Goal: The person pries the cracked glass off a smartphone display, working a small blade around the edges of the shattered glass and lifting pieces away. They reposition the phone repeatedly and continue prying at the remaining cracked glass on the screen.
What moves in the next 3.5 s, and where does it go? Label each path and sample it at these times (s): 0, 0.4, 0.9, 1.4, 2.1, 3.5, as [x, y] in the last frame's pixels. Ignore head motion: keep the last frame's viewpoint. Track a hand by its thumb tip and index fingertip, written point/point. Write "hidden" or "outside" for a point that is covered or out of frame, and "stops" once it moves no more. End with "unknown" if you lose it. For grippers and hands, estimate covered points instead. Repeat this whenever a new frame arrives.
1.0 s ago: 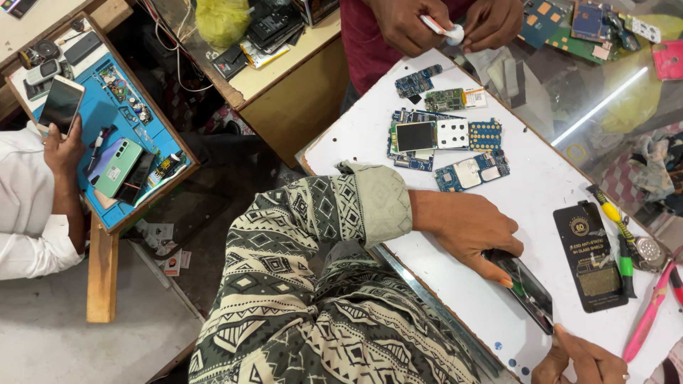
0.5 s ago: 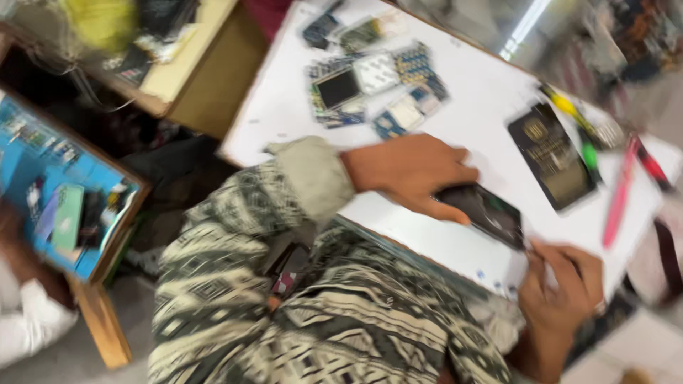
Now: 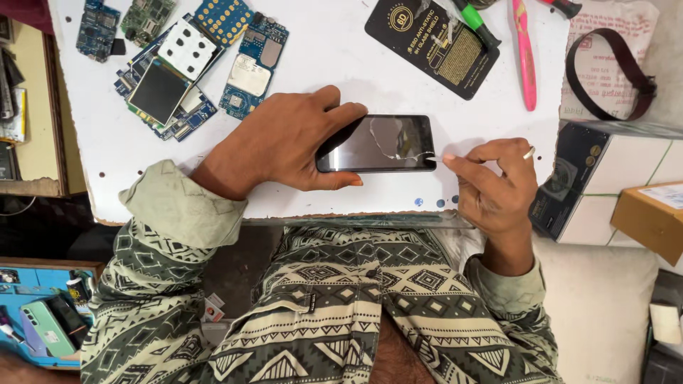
small metal blade: [437, 159] [433, 159] [427, 158] [426, 152] [429, 146] [435, 141]
left hand: [361, 183]/[362, 109] [352, 197]/[360, 110] [359, 186]/[360, 104] [359, 177]/[357, 101] [360, 174]/[358, 101] [364, 168]/[363, 103]
right hand: [464, 167]/[450, 156] [464, 171]/[442, 160] [455, 171]/[437, 157] [451, 167]/[435, 153] [455, 166]/[438, 146] [460, 149]/[448, 142]

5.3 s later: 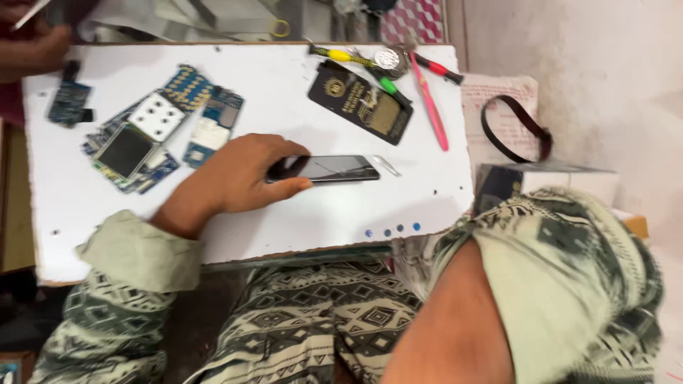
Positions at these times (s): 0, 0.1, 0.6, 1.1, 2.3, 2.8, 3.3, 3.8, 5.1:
small metal blade: [386, 165] [386, 165] [386, 165] [388, 165] [392, 169] [392, 172] [396, 173] [401, 169] [392, 183]
left hand: [308, 187]/[303, 156] [312, 187]/[307, 157] [320, 206]/[310, 160] [308, 220]/[313, 148] [314, 210]/[320, 138] [314, 210]/[318, 139] [311, 212]/[317, 140] [305, 219]/[312, 141] [322, 225]/[300, 141]
right hand: [279, 344]/[239, 367] [289, 308]/[251, 327] [442, 182]/[442, 169] [399, 181]/[398, 161] [408, 174]/[413, 170] [409, 180]/[411, 171] [413, 181]/[408, 171] [424, 177]/[417, 170] [406, 187]/[407, 180]

